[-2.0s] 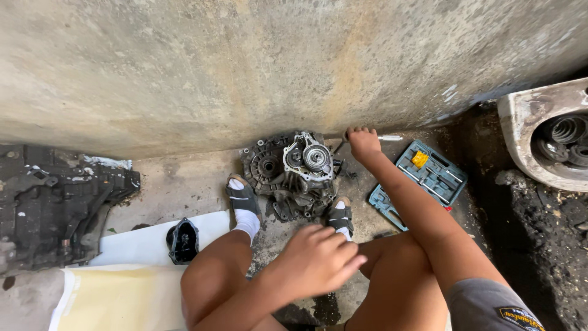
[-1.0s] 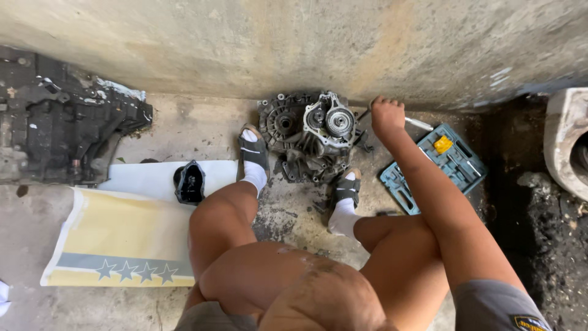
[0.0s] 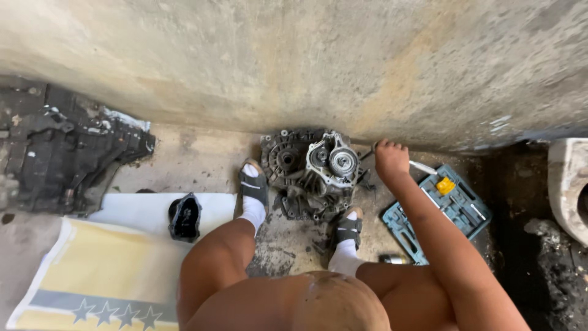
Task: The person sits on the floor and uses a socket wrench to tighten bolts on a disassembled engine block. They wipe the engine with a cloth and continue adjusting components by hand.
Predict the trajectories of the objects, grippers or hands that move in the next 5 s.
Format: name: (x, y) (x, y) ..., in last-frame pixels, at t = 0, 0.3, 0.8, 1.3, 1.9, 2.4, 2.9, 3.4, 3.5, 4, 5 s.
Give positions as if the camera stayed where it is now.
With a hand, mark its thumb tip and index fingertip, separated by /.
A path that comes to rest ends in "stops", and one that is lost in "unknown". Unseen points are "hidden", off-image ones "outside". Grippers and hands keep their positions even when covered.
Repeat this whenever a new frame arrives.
chrome ratchet wrench: (409, 162) (409, 163) (411, 164) (410, 165) (401, 164) (377, 191) (391, 139) (399, 178) (398, 151) (382, 184) (388, 133)
left hand: (355, 183)/(348, 179) (355, 168)/(348, 163) (365, 164)/(361, 156) (367, 188)/(365, 178) outside (293, 237)/(289, 227) (309, 247)/(303, 231) (317, 259)/(315, 240) stops
right hand: (384, 156)/(387, 143) (384, 157)/(387, 148) (385, 158)/(387, 147) (383, 159)/(385, 148) (376, 159)/(379, 146) (357, 163)/(369, 163) (371, 162)/(364, 151) (370, 166)/(368, 158) (374, 163)/(367, 154) (370, 169)/(368, 162) (370, 157)/(366, 146)

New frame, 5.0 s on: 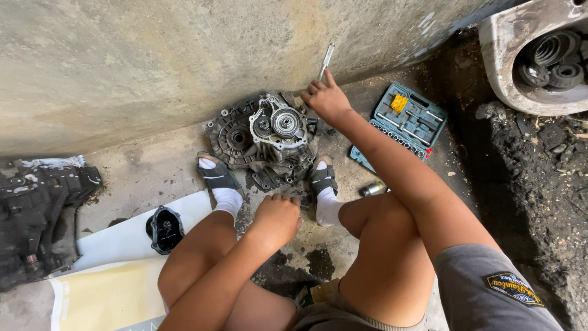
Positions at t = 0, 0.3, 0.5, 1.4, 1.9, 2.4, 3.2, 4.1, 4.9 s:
chrome ratchet wrench: (322, 72) (332, 129) (313, 133) (322, 136) (321, 74) (335, 114) (349, 105) (339, 102) (306, 115)
extension bar with deep socket: hidden hidden hidden hidden hidden hidden (309, 111) (297, 91) hidden
left hand: (297, 220)/(289, 203) (296, 222)/(288, 206) (296, 219)/(287, 202) (293, 225)/(284, 208) (295, 225)/(286, 208) (296, 227)/(287, 209) (281, 101)/(282, 94) (291, 70)/(297, 72) (310, 83)/(315, 81)
right hand: (314, 102)/(306, 93) (318, 114)/(321, 107) (309, 117)/(315, 117) (312, 119)/(319, 119) (317, 107)/(307, 99) (319, 116)/(315, 106) (316, 117)/(318, 108) (300, 97)/(306, 88) (308, 117)/(306, 100)

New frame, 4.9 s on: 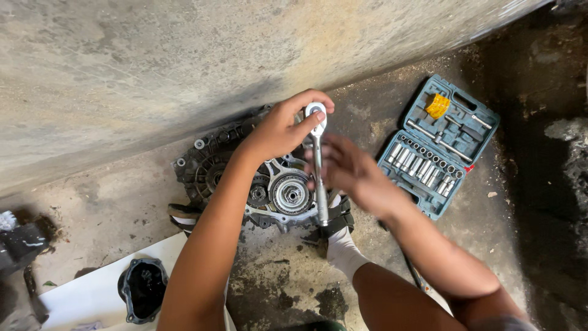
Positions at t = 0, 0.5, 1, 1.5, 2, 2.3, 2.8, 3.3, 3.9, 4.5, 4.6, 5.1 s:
chrome ratchet wrench: (319, 163) (359, 118) (319, 169) (341, 124) (345, 140) (352, 136) (411, 181) hidden hidden hidden hidden hidden
extension bar with deep socket: hidden hidden hidden hidden hidden (298, 134) (299, 129) (375, 164) (379, 302) (365, 302) (373, 307) (358, 300)
yellow and white sheet with stars: (94, 302) (94, 302) (94, 302) (94, 302) (94, 302) (94, 302) (94, 302) (94, 302) (94, 302) outside outside outside
left hand: (325, 115)/(332, 108) (316, 141)/(316, 119) (315, 132)/(317, 102) (303, 138)/(306, 120) (304, 137)/(301, 129) (306, 135)/(301, 129) (307, 124)/(305, 116) (371, 193)/(395, 167) (190, 324)/(177, 323) outside/(199, 325) outside outside
right hand: (323, 174)/(318, 136) (394, 108)/(391, 105) (333, 213)/(323, 214) (362, 141)/(363, 121) (309, 130)/(323, 141) (327, 128)/(335, 136) (400, 163)/(406, 157) (376, 125)/(352, 131) (372, 317)/(349, 303) (366, 330)/(345, 306) outside/(352, 310) (361, 326)/(342, 301)

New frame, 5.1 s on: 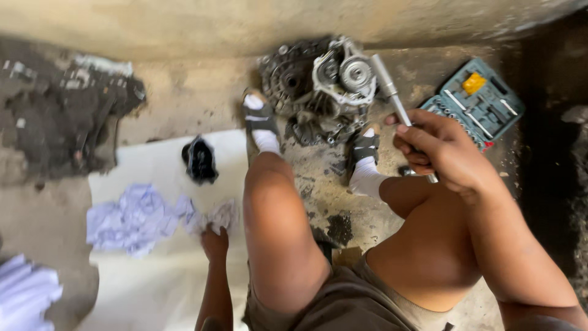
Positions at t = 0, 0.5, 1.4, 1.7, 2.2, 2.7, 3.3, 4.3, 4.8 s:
extension bar with deep socket: (403, 115) (420, 106) (365, 111) (365, 123) (371, 57) (399, 113) (389, 127) (377, 84) (379, 82)
small white cloth: hidden hidden (390, 83) (373, 68) (387, 99) (380, 181) (345, 202) (333, 176) (337, 175)
left hand: (219, 228)/(217, 224) (212, 187)/(210, 186) (343, 26)/(367, 46) (328, 23)/(349, 26) (378, 75)/(385, 85) (374, 153)/(379, 152) (346, 206)/(333, 200) (335, 175)/(327, 170) (338, 177)/(331, 170)
right hand: (402, 130)/(388, 124) (419, 121)/(404, 112) (370, 123)/(372, 110) (375, 119)/(369, 121) (434, 88)/(435, 71) (410, 105)/(392, 120) (403, 129)/(405, 125) (378, 92)/(386, 94) (374, 85)/(388, 92)

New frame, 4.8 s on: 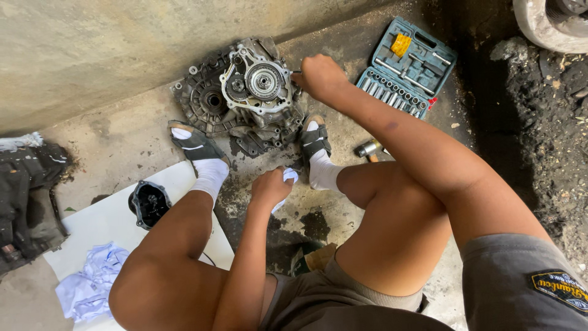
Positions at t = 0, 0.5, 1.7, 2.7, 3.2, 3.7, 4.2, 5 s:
extension bar with deep socket: (298, 74) (295, 75) hidden (300, 80) (305, 80) (297, 89) (300, 84) (303, 90)
small white cloth: (288, 179) (290, 179) (281, 106) (258, 155) (217, 141) (206, 101) stops
left hand: (291, 180)/(283, 173) (293, 180)/(285, 174) (290, 94)/(291, 77) (231, 143)/(228, 144) (181, 116)/(194, 125) (249, 81)/(243, 70) (301, 88)/(291, 85) (304, 95)/(296, 86)
right hand: (294, 79)/(311, 81) (294, 83)/(308, 80) (309, 90)/(302, 80) (290, 89)/(299, 93) (296, 89)/(298, 89) (295, 98)/(296, 94) (299, 99)/(297, 91) (301, 98)/(297, 92)

